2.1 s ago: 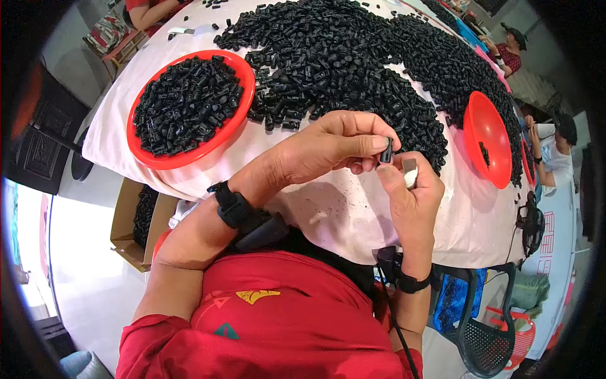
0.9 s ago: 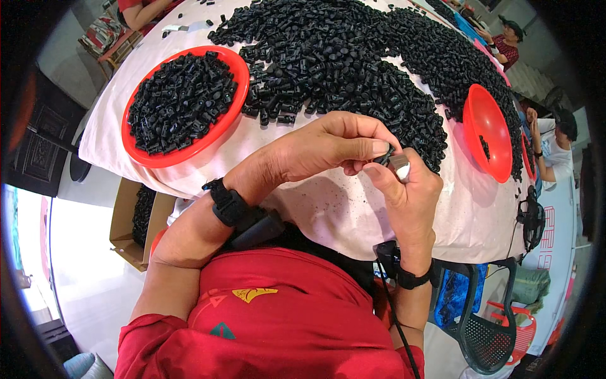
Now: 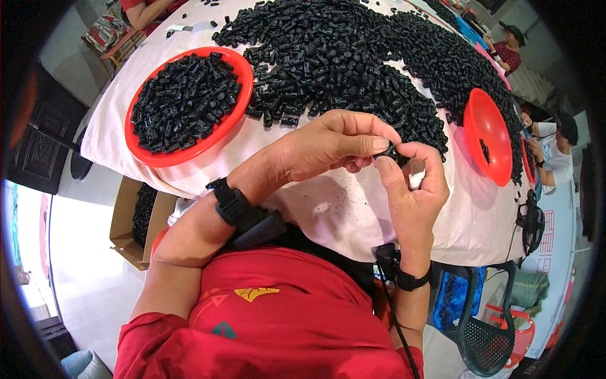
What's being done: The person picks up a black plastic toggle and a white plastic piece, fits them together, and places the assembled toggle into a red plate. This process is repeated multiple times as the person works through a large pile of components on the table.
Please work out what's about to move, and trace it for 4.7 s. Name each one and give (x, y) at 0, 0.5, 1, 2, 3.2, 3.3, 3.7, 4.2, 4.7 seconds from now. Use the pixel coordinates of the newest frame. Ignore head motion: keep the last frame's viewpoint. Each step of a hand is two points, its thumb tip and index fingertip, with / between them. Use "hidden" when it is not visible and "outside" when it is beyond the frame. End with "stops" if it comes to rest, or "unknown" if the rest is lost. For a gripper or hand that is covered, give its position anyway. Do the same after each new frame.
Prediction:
small blade with white-wrapped handle: (416, 178) (419, 175) (418, 175) (430, 172) (400, 170) (399, 170) (410, 179) (409, 185) (419, 182)
left hand: (386, 145)/(396, 149) (384, 143)/(393, 142) (386, 153)/(394, 147) (380, 145)/(389, 143) (383, 150)/(395, 150) (383, 150)/(396, 150) (380, 140)/(391, 138) (383, 143)/(385, 141) (378, 138)/(387, 142)
right hand: (382, 157)/(396, 159) (398, 154)/(393, 145) (393, 155)/(387, 145) (407, 149)/(395, 148) (365, 166)/(379, 168) (367, 166)/(379, 167) (372, 161)/(391, 157) (380, 163)/(393, 152) (387, 159)/(396, 147)

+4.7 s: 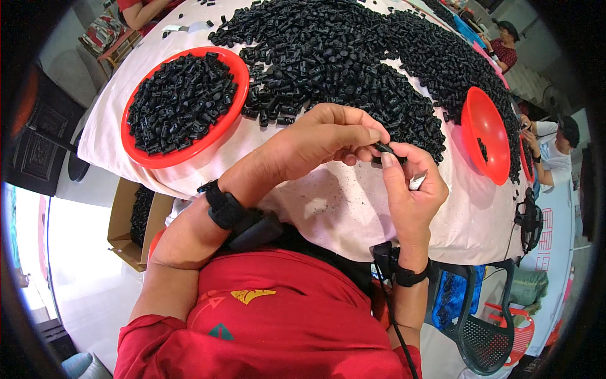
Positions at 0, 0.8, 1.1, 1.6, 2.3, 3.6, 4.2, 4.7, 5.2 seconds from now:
small blade with white-wrapped handle: (417, 181) (422, 175) (420, 175) (429, 175) (420, 175) (409, 171) (406, 173) (410, 180) (411, 180)
black plastic toggle: (383, 149) (386, 151) (384, 153) (383, 153) (339, 80) hidden hidden hidden hidden
black plastic toggle: hidden hidden hidden hidden hidden (304, 117) (374, 145) (382, 147) (380, 147)
left hand: (375, 137)/(384, 141) (379, 142)/(386, 143) (380, 143)/(387, 143) (379, 145)/(389, 146) (334, 72)/(340, 69) (295, 121)/(299, 108) (372, 138)/(383, 138) (378, 138)/(383, 142) (379, 141)/(387, 145)
right hand: (385, 158)/(393, 146) (397, 152)/(392, 139) (394, 153)/(390, 141) (407, 149)/(400, 141) (396, 151)/(395, 156) (382, 151)/(382, 159) (376, 156)/(379, 157) (379, 161)/(386, 155) (379, 162)/(386, 154)

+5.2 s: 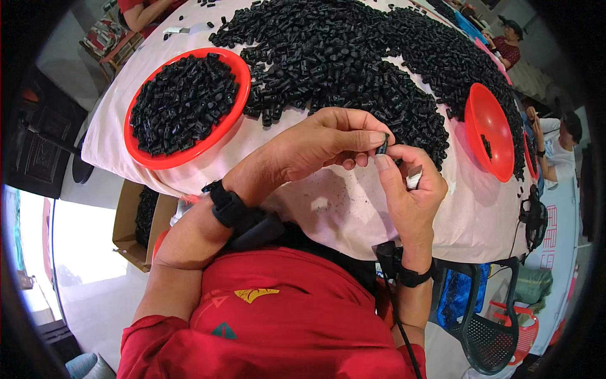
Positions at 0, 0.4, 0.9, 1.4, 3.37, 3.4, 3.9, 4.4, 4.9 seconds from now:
small blade with white-wrapped handle: (414, 178) (406, 179) (410, 175) (415, 181) (404, 167) (404, 167) (402, 166) (400, 168) (412, 174)
black plastic toggle: (383, 145) (382, 139) (380, 142) (384, 142) (386, 154) (387, 154) (387, 155) (387, 157) (389, 148)
left hand: (381, 138)/(389, 143) (386, 140)/(392, 141) (382, 133)/(396, 136) (379, 132)/(390, 137) (387, 148)/(397, 153) (387, 148)/(396, 153) (387, 149)/(396, 154) (386, 152)/(394, 158) (385, 142)/(395, 145)
right hand: (382, 160)/(389, 151) (378, 161)/(389, 153) (378, 156)/(390, 150) (380, 160)/(393, 149) (366, 165)/(397, 171) (365, 165)/(397, 172) (364, 165)/(395, 173) (364, 168)/(393, 176) (373, 160)/(394, 161)

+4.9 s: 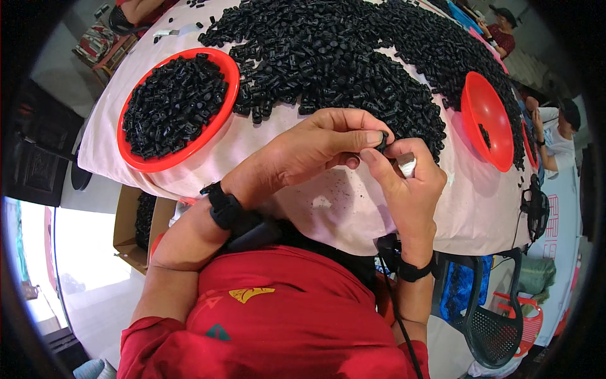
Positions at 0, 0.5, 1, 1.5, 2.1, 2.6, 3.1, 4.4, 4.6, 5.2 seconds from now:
small blade with white-wrapped handle: (407, 166) (415, 167) (414, 169) (409, 163) (399, 158) (397, 158) (398, 159) (397, 158) (393, 160) (392, 159)
right hand: (365, 153)/(388, 153) (380, 151)/(390, 137) (370, 154)/(388, 125) (366, 155)/(388, 147) (359, 160)/(387, 160) stops

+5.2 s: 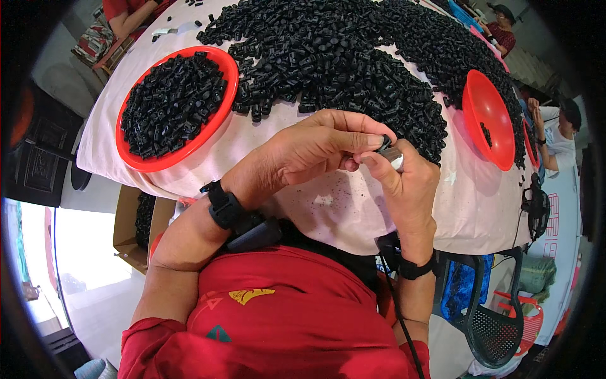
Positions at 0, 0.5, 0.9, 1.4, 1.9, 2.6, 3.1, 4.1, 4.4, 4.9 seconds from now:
small blade with white-wrapped handle: (395, 158) (397, 159) (396, 157) (413, 166) (421, 166) (414, 171) (404, 160) (399, 160) (396, 160) (413, 169)
black plastic toggle: (383, 144) (384, 145) (384, 145) (385, 141) (389, 134) (382, 131) (382, 144) (382, 147) (381, 146) (375, 146)
left hand: (377, 138)/(390, 138) (378, 139)/(390, 139) (378, 138)/(391, 138) (377, 135)/(385, 130) (377, 126)/(386, 123) (375, 127)/(387, 128) (381, 138)/(391, 143) (382, 144)/(391, 148) (380, 143)/(389, 149) (376, 132)/(385, 134)
right hand: (359, 156)/(388, 163) (358, 158)/(388, 164) (359, 156)/(385, 161) (382, 144)/(389, 134) (392, 140)/(394, 131) (380, 147)/(390, 145) (366, 156)/(391, 158) (361, 160)/(391, 169) (358, 160)/(388, 168) (386, 152)/(389, 133)

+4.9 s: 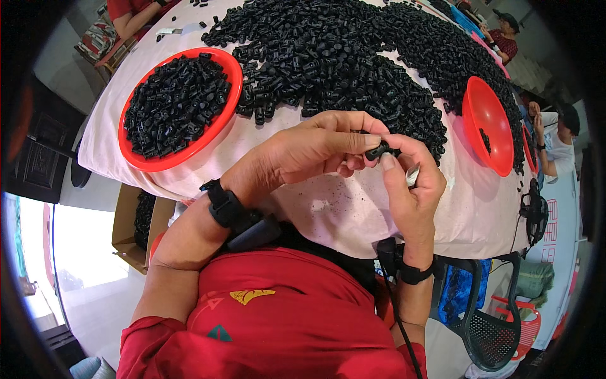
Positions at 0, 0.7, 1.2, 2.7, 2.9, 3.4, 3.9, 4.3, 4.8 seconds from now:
small blade with white-wrapped handle: (413, 174) (410, 177) (404, 163) (402, 162) (400, 162) (400, 162) (394, 160) (394, 160) (417, 170)
black plastic toggle: (377, 151) (382, 137) (385, 149) stops
left hand: (377, 137)/(386, 139) (378, 132)/(390, 131) (387, 142)/(399, 145) (385, 142)/(397, 144) (384, 143)/(397, 145) (384, 142)/(395, 143) (381, 142)/(393, 143) (382, 142)/(392, 143) (381, 138)/(390, 132)
right hand: (387, 157)/(391, 138) (379, 155)/(390, 152) (368, 161)/(392, 159) (366, 159)/(391, 163) (365, 158)/(391, 164) (365, 157)/(388, 162) (362, 157)/(386, 163) (361, 157)/(386, 162) (385, 148)/(390, 140)

